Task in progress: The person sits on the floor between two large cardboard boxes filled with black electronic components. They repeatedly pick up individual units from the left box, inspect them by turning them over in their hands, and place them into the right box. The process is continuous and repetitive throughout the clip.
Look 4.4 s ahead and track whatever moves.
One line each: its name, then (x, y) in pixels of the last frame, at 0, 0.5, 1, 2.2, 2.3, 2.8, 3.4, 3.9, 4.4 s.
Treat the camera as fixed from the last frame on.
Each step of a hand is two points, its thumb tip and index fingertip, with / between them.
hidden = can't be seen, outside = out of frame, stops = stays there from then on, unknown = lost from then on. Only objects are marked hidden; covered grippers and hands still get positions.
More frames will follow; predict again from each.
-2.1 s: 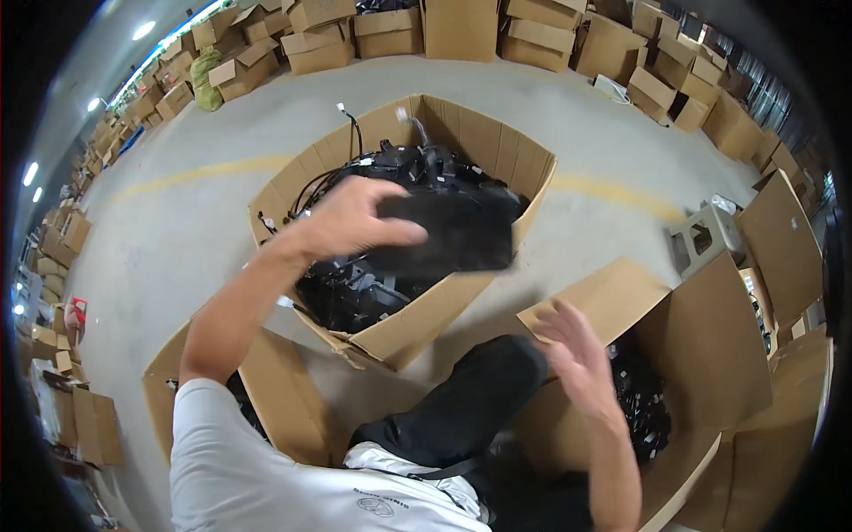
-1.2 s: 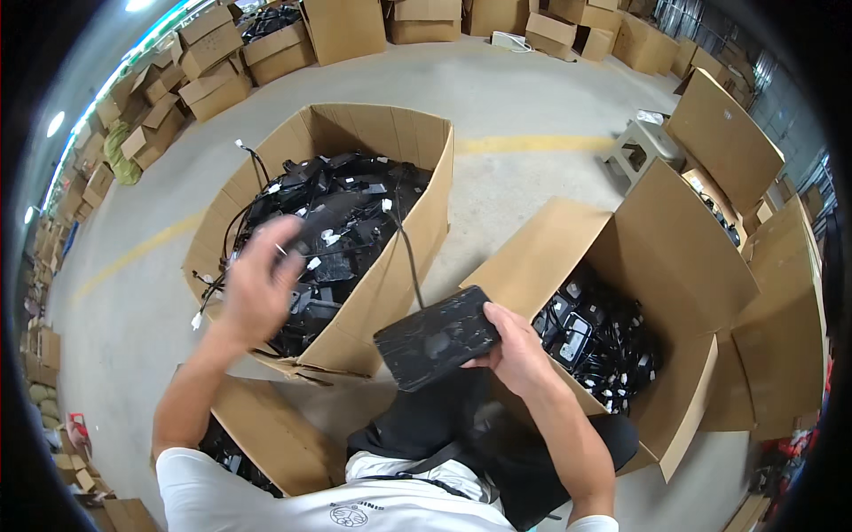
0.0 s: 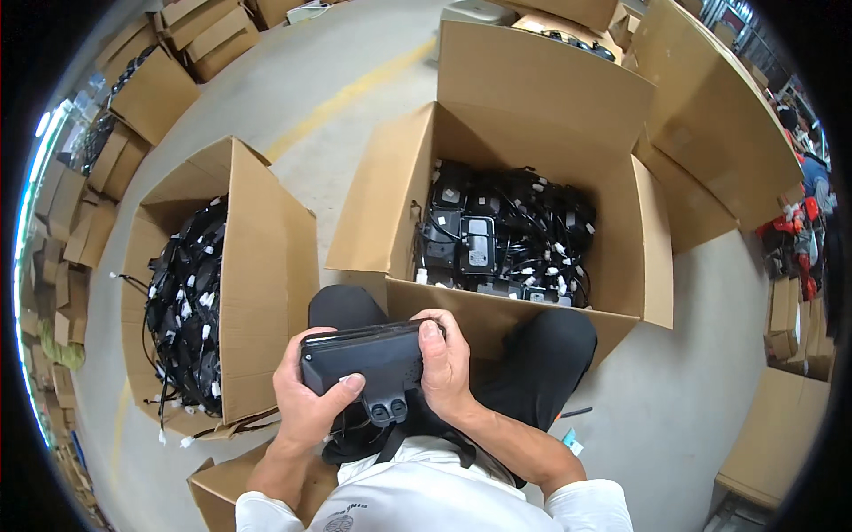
black film-covered display unit with cable: (365, 332) (436, 108) hidden hidden hidden hidden hidden hidden hidden
black display unit with mounting bracket: (369, 366) (477, 164) (516, 250) hidden hidden hidden hidden hidden (514, 249)
black film-covered display unit with cable: hidden hidden hidden hidden (183, 366) (201, 332) (235, 281) (265, 220) (344, 231)
black display unit with mounting bracket: hidden hidden hidden hidden hidden hidden hidden (199, 284) (312, 288)
left hand: (361, 375)/(330, 330) (448, 256)/(426, 194) (466, 216)/(458, 188) (181, 353)/(181, 362) (163, 347)/(168, 356) (47, 280)/(75, 275) (208, 360)/(200, 349) (201, 326)/(189, 319) (283, 315)/(277, 282)
right hand: (424, 323)/(414, 322) (504, 226)/(505, 187) (522, 254)/(526, 264) (390, 264)/(387, 255) (328, 289)/(324, 272) (188, 355)/(173, 321) (240, 250)/(235, 260) (272, 250)/(279, 225) (347, 303)/(341, 281)

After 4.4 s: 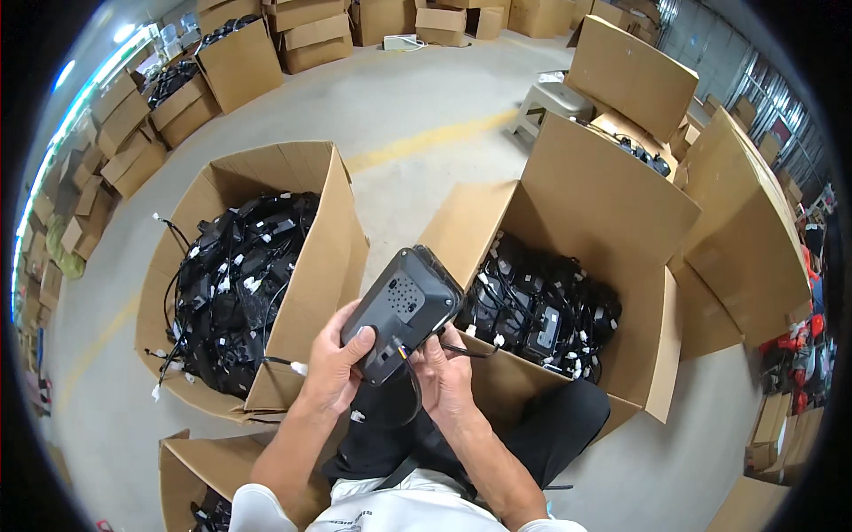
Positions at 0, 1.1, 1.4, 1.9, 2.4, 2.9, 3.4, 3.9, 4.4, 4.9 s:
black film-covered display unit with cable: (441, 275) (497, 359) (536, 313) hidden hidden hidden hidden hidden hidden hidden
black display unit with mounting bracket: (399, 314) (490, 389) (550, 346) (579, 354) (579, 348) (585, 354) hidden hidden hidden hidden
left hand: (374, 330)/(360, 297) (477, 398)/(452, 345) (550, 376)/(560, 286) (545, 310)/(559, 290) (538, 323)/(547, 299) (299, 257)/(288, 257) (279, 299)/(258, 302) (279, 277)/(262, 272) (282, 272)/(280, 283) (224, 262)/(244, 248)
right hand: (428, 337)/(420, 315) (519, 396)/(514, 376) (548, 386)/(567, 333) (583, 334)/(574, 344) (578, 340)/(575, 345) (588, 337)/(595, 342) (494, 282)/(497, 280) (436, 308)/(439, 298) (447, 335)/(448, 325) (294, 274)/(314, 196)

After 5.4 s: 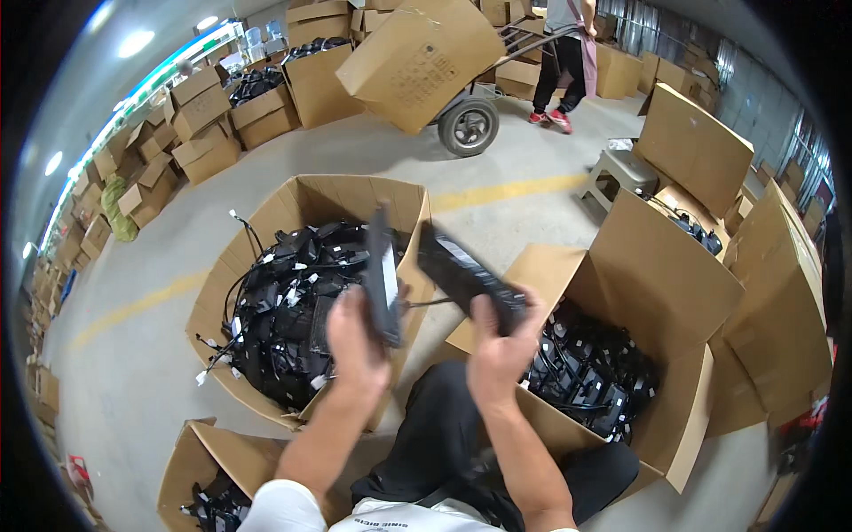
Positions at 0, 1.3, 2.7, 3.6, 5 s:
black film-covered display unit with cable: (470, 278) (536, 392) (599, 393) (577, 389) (573, 401)
black display unit with bracket and white sticker: (383, 277) (527, 417) (594, 412) (564, 415) (561, 422)
left hand: (356, 287)/(379, 281) (487, 353)/(489, 336) (592, 423)/(593, 384) (568, 382)/(553, 378) (561, 381)/(551, 389)
right hand: (481, 302)/(508, 287) (539, 445)/(600, 388) (624, 412)/(617, 390) (594, 422)/(589, 404) (590, 425)/(584, 415)

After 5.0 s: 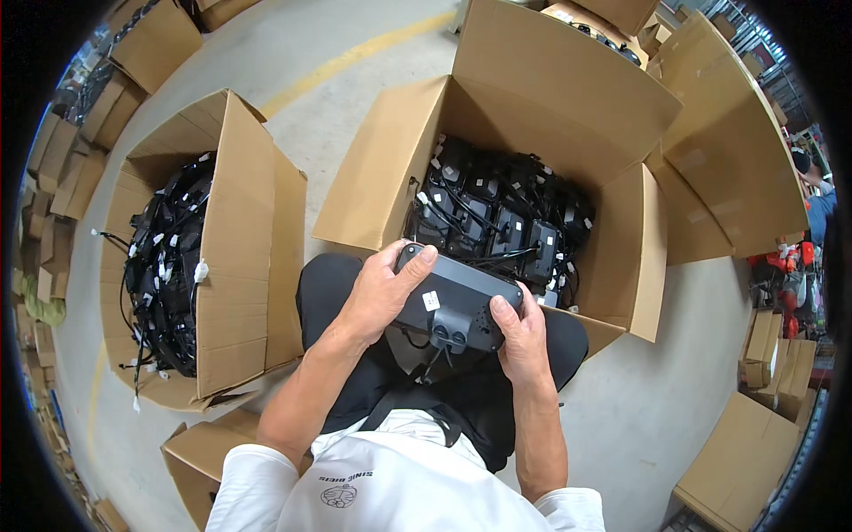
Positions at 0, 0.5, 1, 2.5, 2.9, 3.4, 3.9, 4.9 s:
black film-covered display unit with cable: (465, 269) (469, 265) (411, 261) (463, 307) (454, 300) (563, 235) (593, 237) (604, 249)
black display unit with bracket and white sticker: (457, 301) (466, 301) (461, 306) (467, 330) (445, 328) (459, 308) (576, 83) (603, 24)
left hand: (432, 249)/(432, 259) (453, 295)/(436, 251) (445, 296)/(426, 260) (454, 356)/(458, 294) (442, 343)/(436, 272) (451, 267)/(443, 256) (575, 47)/(574, 57) (471, 316)/(471, 321)
right hand: (497, 298)/(492, 281) (514, 308)/(499, 276) (502, 318)/(481, 289) (500, 334)/(494, 291) (504, 328)/(477, 307) (581, 270)/(582, 256) (613, 262)/(612, 250) (624, 279)/(619, 265)

